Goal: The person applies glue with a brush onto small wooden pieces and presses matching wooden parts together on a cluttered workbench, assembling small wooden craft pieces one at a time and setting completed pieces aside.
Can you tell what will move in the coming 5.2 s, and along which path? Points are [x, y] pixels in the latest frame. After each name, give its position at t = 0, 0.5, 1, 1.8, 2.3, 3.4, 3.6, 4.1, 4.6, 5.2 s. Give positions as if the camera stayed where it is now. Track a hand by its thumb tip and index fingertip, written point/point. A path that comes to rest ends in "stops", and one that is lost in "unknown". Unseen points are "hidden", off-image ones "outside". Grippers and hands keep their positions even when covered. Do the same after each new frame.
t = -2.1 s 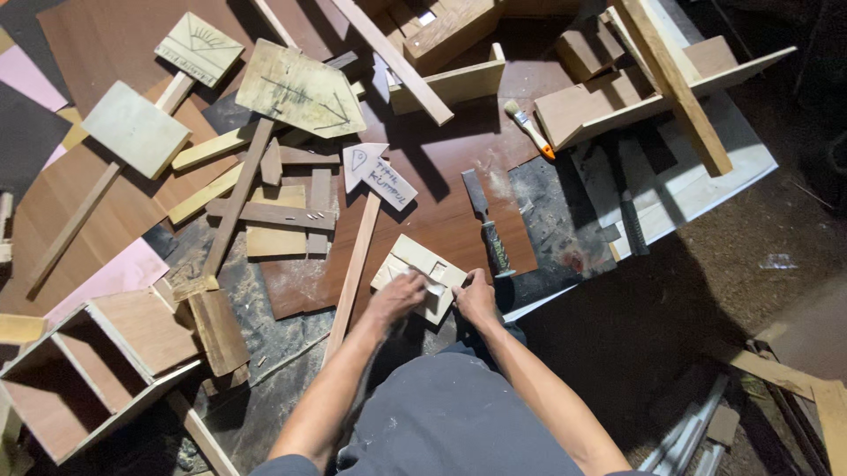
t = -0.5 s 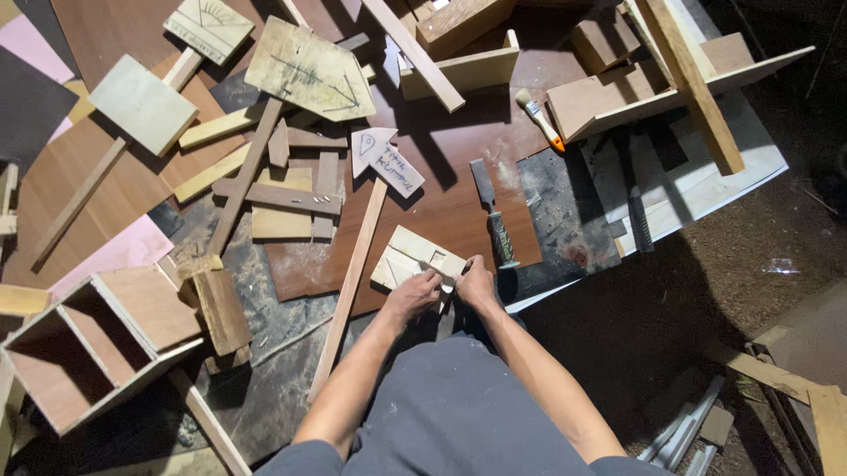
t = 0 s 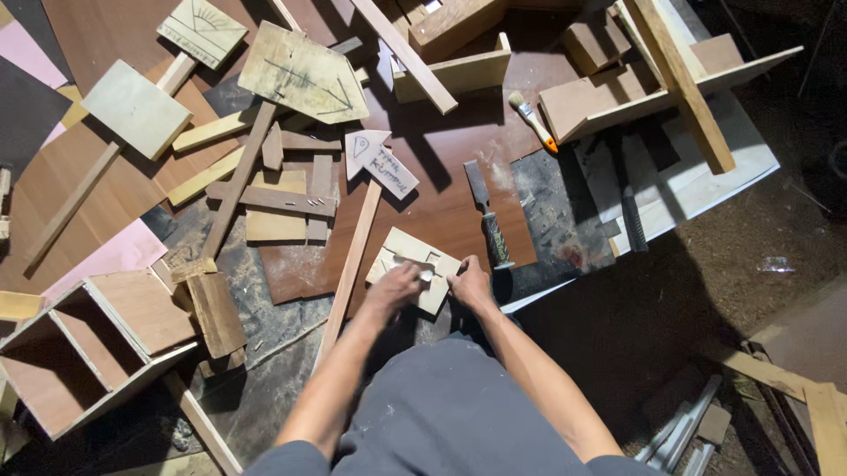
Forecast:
small piece of sandpaper: [423, 274] [414, 272] [426, 279] [425, 280] [428, 283] [400, 275] [411, 278] [395, 274] [372, 256] [375, 266]
left hand: [416, 284]/[418, 280] [408, 275]/[412, 268] [421, 283]/[428, 279] [415, 278]/[420, 274] [426, 286]/[427, 281] [399, 269]/[403, 268] [401, 271]/[407, 266] [389, 272]/[399, 266] [366, 259]/[375, 247] [368, 258]/[376, 251]

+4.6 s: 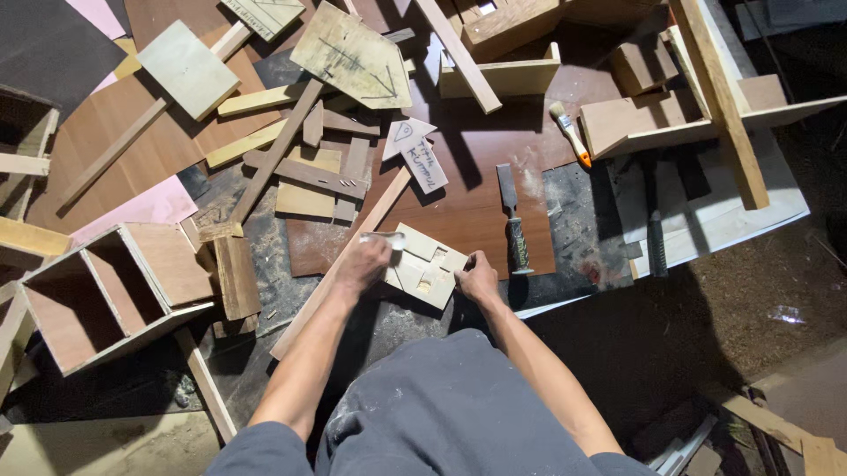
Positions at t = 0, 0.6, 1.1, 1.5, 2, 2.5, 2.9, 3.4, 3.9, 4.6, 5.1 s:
pale carved wooden panel: [423, 266] [423, 267] [420, 264] [423, 266] [421, 266] [416, 264] [387, 249] stops
small piece of sandpaper: [393, 243] [394, 254] [443, 277] [419, 255] [397, 255] [430, 279] [414, 243] [447, 232] stops
paintbrush with orange-tipped handle: [570, 135] [570, 135] [570, 135] [570, 135] [570, 135] [570, 135] [570, 135] [570, 135] [570, 135] [551, 148] [477, 198]
left hand: [382, 249]/[392, 238] [384, 248]/[393, 243] [440, 280]/[444, 272] [414, 252]/[419, 250] [394, 249]/[399, 242] [419, 278]/[425, 275] [396, 254]/[408, 243] [427, 251]/[438, 219] [481, 243]/[473, 209] [493, 216]/[481, 195] [364, 274]/[385, 286]
right hand: [447, 263]/[463, 255] [445, 264]/[463, 254] [446, 260]/[463, 249] [448, 265]/[463, 258] [445, 264]/[462, 255] [441, 266]/[458, 254] [448, 266]/[457, 259] [448, 263]/[451, 258] [501, 218]/[506, 207] [527, 171]/[540, 142] [472, 213]/[476, 201]

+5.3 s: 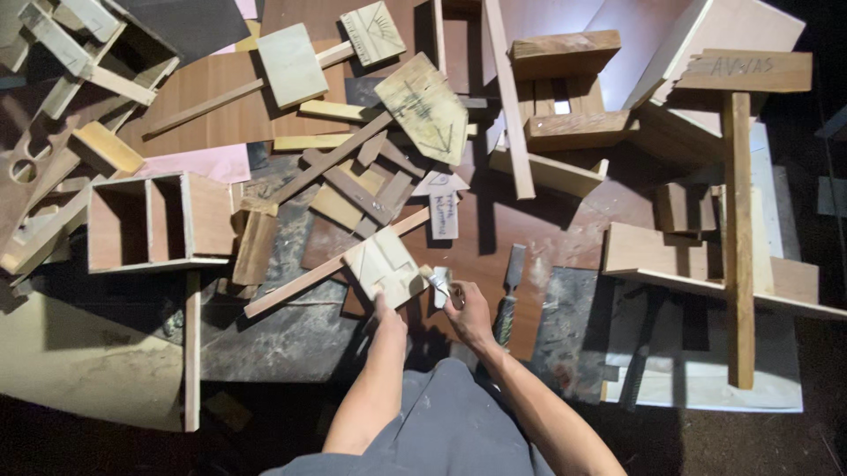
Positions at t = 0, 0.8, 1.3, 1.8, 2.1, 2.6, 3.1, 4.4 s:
pale carved wooden panel: [385, 270] [399, 292] [401, 307] [401, 312] [402, 313] [399, 314] [414, 323] [382, 318]
paintbrush with orange-tipped handle: [443, 286] [424, 313] [440, 297] [440, 298] [448, 293] [439, 292] [465, 308] [462, 280]
left hand: [371, 280]/[376, 300] [361, 294]/[372, 293] [363, 301]/[374, 304] [364, 309]/[374, 309] [372, 309]/[376, 311] [379, 318]/[381, 316] [394, 323]/[396, 317] [356, 330]/[358, 321]
right hand: [442, 292]/[449, 274] [433, 315]/[438, 307] [453, 294]/[452, 286] [450, 300]/[451, 291] [456, 302]/[457, 283] [451, 305]/[447, 286] [475, 304]/[478, 293] [465, 282]/[464, 273]

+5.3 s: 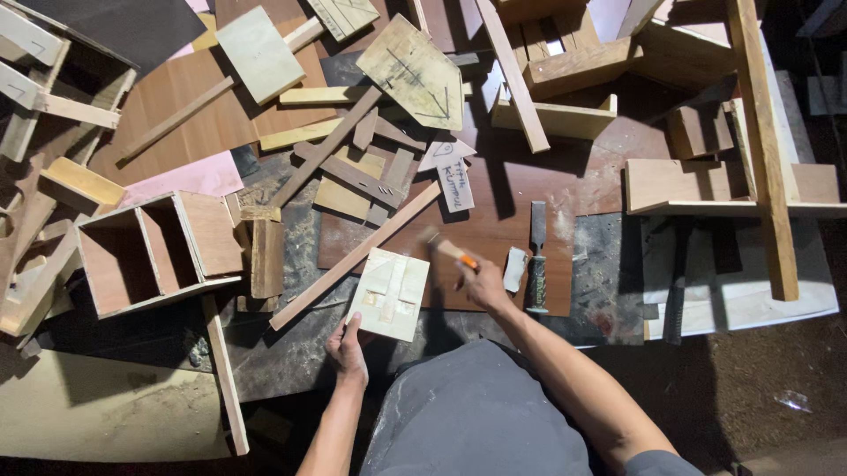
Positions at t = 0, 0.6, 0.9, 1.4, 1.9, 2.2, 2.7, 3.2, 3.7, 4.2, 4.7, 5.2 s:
pale carved wooden panel: [388, 295] [389, 302] [386, 302] [395, 300] [393, 294] [381, 290] [383, 292] [382, 285] [365, 293] [384, 300] [394, 306] [416, 284]
paintbrush with orange-tipped handle: [451, 250] [437, 254] [462, 237] [496, 251] [503, 257] [510, 249] [503, 236] [479, 242] [431, 291] [429, 287] [453, 265] [489, 297]
left hand: [355, 316]/[360, 308] [352, 322]/[355, 314] [350, 322]/[354, 314] [360, 316]/[366, 309] [357, 311]/[363, 304] [347, 309]/[352, 301] [348, 310]/[353, 302] [350, 304]/[356, 296] [335, 316]/[341, 308] [343, 313]/[347, 307] [356, 312]/[363, 308] [390, 288]/[389, 284]
right hand: [455, 259]/[455, 244] [434, 255]/[436, 269] [471, 240]/[466, 251] [508, 269]/[500, 283] [515, 265]/[501, 288] [497, 263]/[496, 280] [507, 246]/[500, 265] [494, 239]/[486, 260] [431, 275]/[435, 282] [429, 283]/[436, 290] [458, 279]/[470, 299] [500, 304]/[507, 315]

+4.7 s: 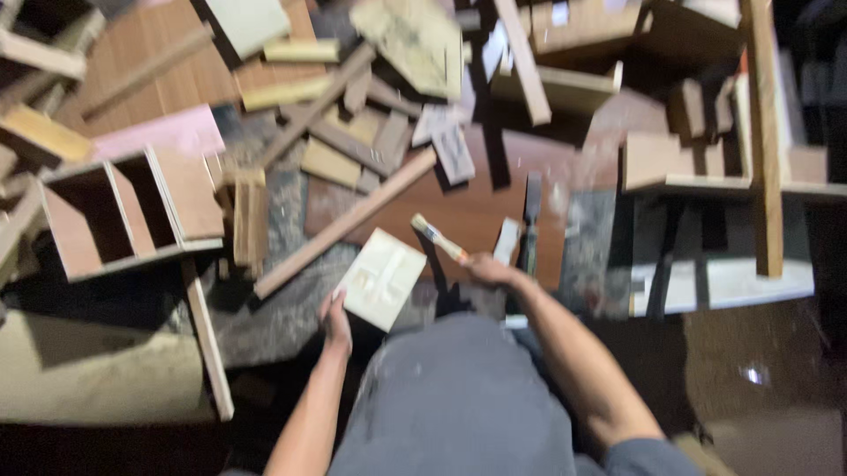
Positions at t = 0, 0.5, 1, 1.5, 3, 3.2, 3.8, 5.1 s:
pale carved wooden panel: [381, 279] [405, 258] [406, 251] [410, 248] [431, 253] stops
paintbrush with orange-tipped handle: [442, 239] [477, 272] [501, 253] [519, 205] [478, 238] [478, 237] [470, 237] [457, 207]
left hand: [342, 284]/[350, 280] [378, 261]/[377, 257] [379, 266]/[384, 267] [393, 267]/[385, 264] [412, 263]/[403, 257] [412, 264]/[404, 260] [406, 263]/[405, 260] [405, 261]/[408, 258]
right hand: [447, 254]/[459, 274] [488, 280]/[495, 291] [518, 249]/[524, 265] [524, 218]/[525, 228] [496, 249]/[504, 252] [496, 251]/[507, 253] [485, 245]/[494, 247] [490, 216]/[497, 234]

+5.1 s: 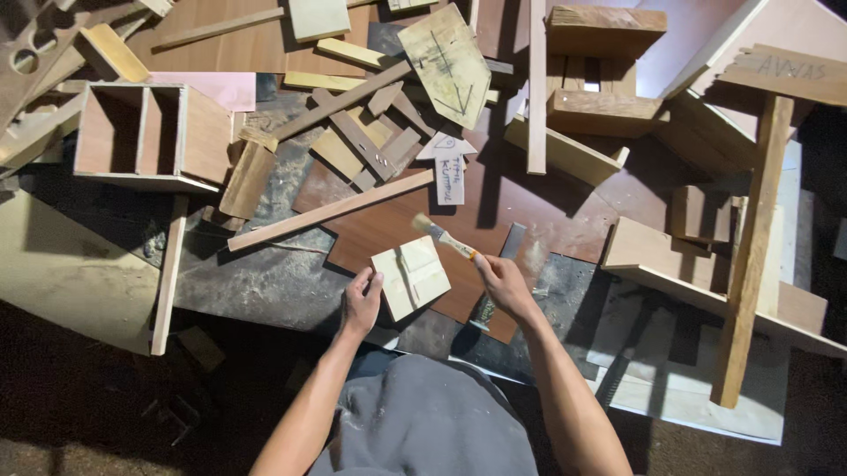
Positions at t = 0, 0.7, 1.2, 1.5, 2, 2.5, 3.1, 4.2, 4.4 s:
pale carved wooden panel: [410, 278] [409, 271] [418, 263] [420, 262] [419, 263] [421, 255] [419, 266] [423, 278] [424, 284]
paintbrush with orange-tipped handle: [447, 238] [444, 256] [451, 273] [440, 253] [445, 273] [449, 270] [441, 283] [441, 280] [444, 287]
right hand: [475, 256]/[478, 276] [450, 259]/[442, 251] [445, 265]/[443, 269] [451, 273]/[445, 260] [454, 260]/[440, 270] [454, 275]/[447, 265] [444, 291]/[432, 278] [455, 291]/[437, 273] [455, 295]/[436, 279]

